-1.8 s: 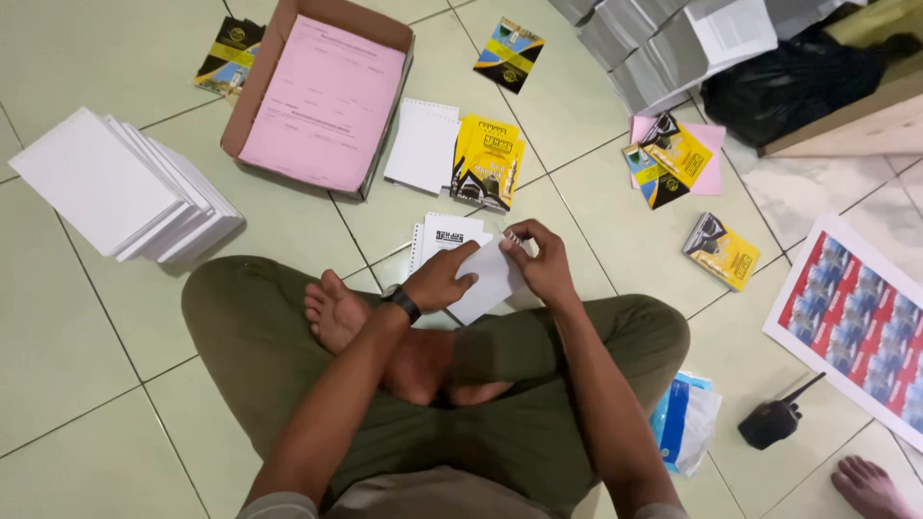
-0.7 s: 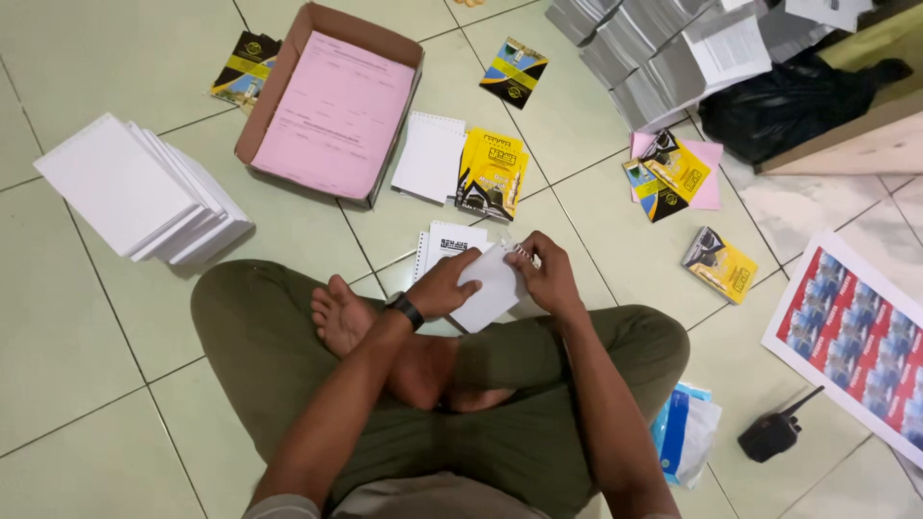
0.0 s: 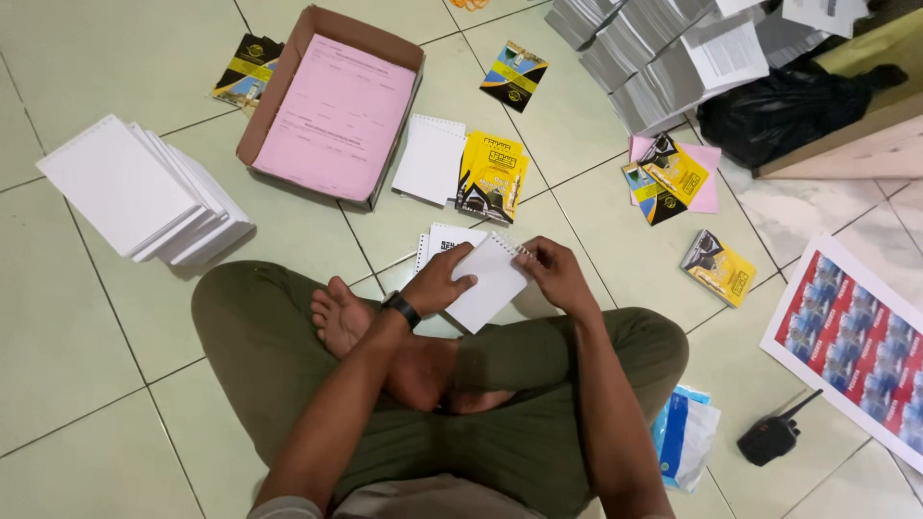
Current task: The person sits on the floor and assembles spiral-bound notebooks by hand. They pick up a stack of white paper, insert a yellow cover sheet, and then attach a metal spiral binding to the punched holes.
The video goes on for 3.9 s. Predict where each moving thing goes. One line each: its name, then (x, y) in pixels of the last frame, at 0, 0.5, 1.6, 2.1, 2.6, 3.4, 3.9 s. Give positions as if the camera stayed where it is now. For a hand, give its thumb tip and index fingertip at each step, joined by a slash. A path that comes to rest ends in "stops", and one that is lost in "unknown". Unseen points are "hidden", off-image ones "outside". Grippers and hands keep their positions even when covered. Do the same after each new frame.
right hand: (516, 255)/(518, 259) (519, 262)/(524, 262) (516, 259)/(521, 253) (508, 260)/(517, 250) (503, 253)/(514, 246) (504, 256)/(510, 241) (515, 262)/(515, 251)

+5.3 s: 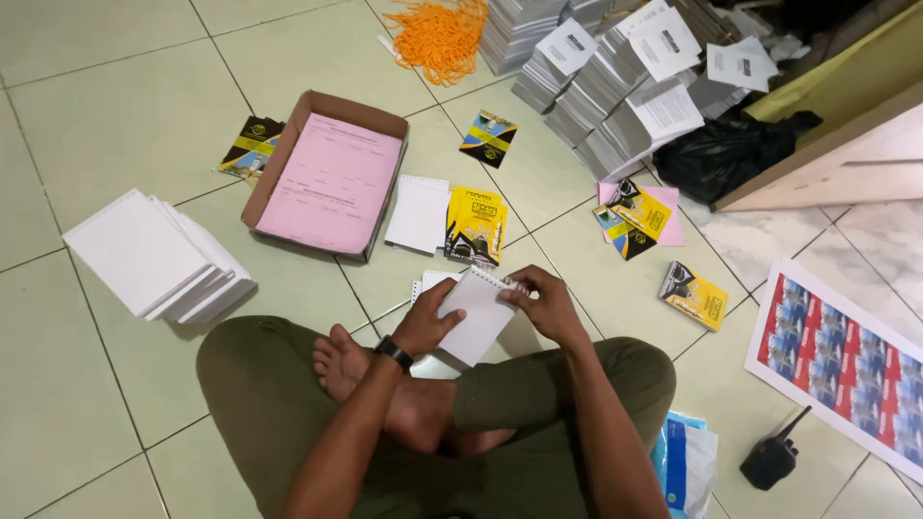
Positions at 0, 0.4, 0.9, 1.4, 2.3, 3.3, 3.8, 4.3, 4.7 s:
white punched notepad: (476, 316) (438, 288) (150, 238) (146, 245) stops
metal spiral binding: (496, 281) (437, 242) (114, 185) (117, 191) (120, 202) stops
white paper stack with printed title page: (438, 280) (438, 280) (438, 280) (438, 280) (453, 305) (464, 284) (461, 294) (457, 292) (414, 261)
left hand: (465, 309)/(469, 296) (416, 290)/(411, 272) (110, 264)/(14, 223) (158, 269)/(141, 243) (434, 309)/(419, 297) (448, 286)/(440, 270) (444, 294)/(436, 277) (448, 293)/(437, 276) (405, 260)/(390, 251)
right hand: (500, 295)/(508, 281) (440, 303)/(454, 275) (152, 255)/(170, 194) (344, 274)/(340, 241) (471, 310)/(485, 302) (481, 290)/(492, 267) (478, 306)/(483, 281) (471, 303)/(474, 294) (499, 289)/(525, 277)

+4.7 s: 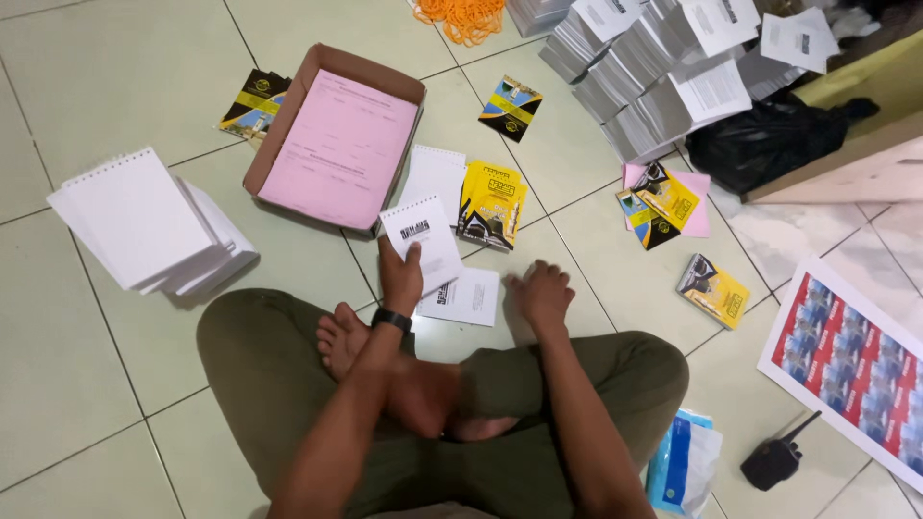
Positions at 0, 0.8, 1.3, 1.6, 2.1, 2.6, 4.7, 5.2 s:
white paper stack with printed title page: (423, 245) (425, 257) (398, 258) (374, 253) (374, 253) (408, 276) (465, 281) (462, 280)
yellow cover sheet: (492, 203) (506, 195) (393, 238) (372, 235) (372, 236) (387, 239) hidden hidden
white punched cover sheet: (434, 179) (434, 179) (434, 179) (434, 179) (430, 185) (421, 227) (464, 278) (462, 277)
left hand: (413, 243)/(398, 231) (417, 254)/(408, 245) (382, 246)/(352, 249) (366, 252)/(329, 255) (368, 253)/(334, 251) (387, 240)/(385, 236) (453, 269)/(446, 257) (450, 272)/(441, 261)
right hand: (510, 278)/(538, 266) (515, 222)/(519, 218) (442, 226)/(446, 202) (437, 226)/(430, 205) (442, 221)/(434, 215) (444, 255)/(431, 248) unknown

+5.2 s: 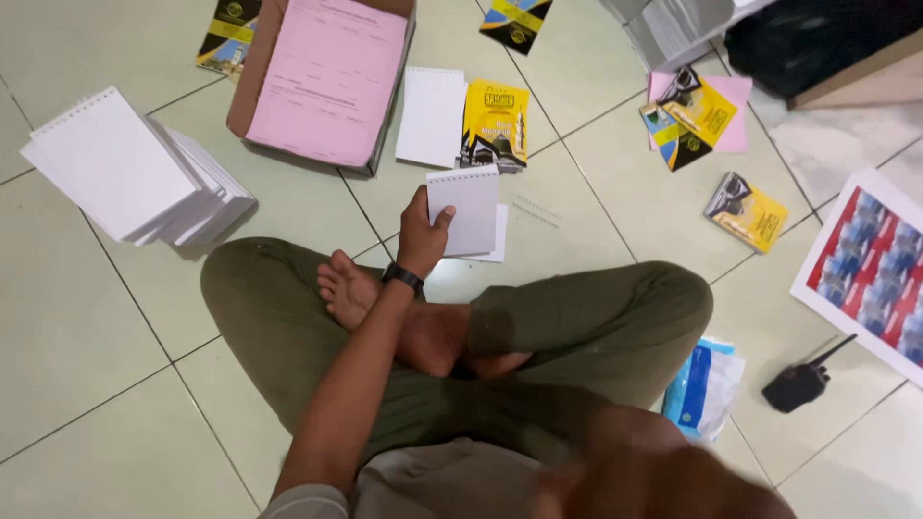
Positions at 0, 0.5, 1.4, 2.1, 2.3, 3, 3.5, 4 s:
white paper stack with printed title page: (464, 213) (473, 224) (473, 248) (473, 248) (474, 248) (481, 254) stops
white punched cover sheet: (464, 211) (473, 221) (473, 245) (473, 245) (474, 245) (481, 251) stops
metal spiral binding: (537, 212) (518, 208) (484, 199) (486, 198) (488, 199) (505, 209) stops
left hand: (450, 205)/(440, 194) (463, 214)/(457, 200) (479, 230)/(481, 218) (478, 231)/(479, 220) (477, 230)/(480, 220) (482, 239)/(483, 228) stops

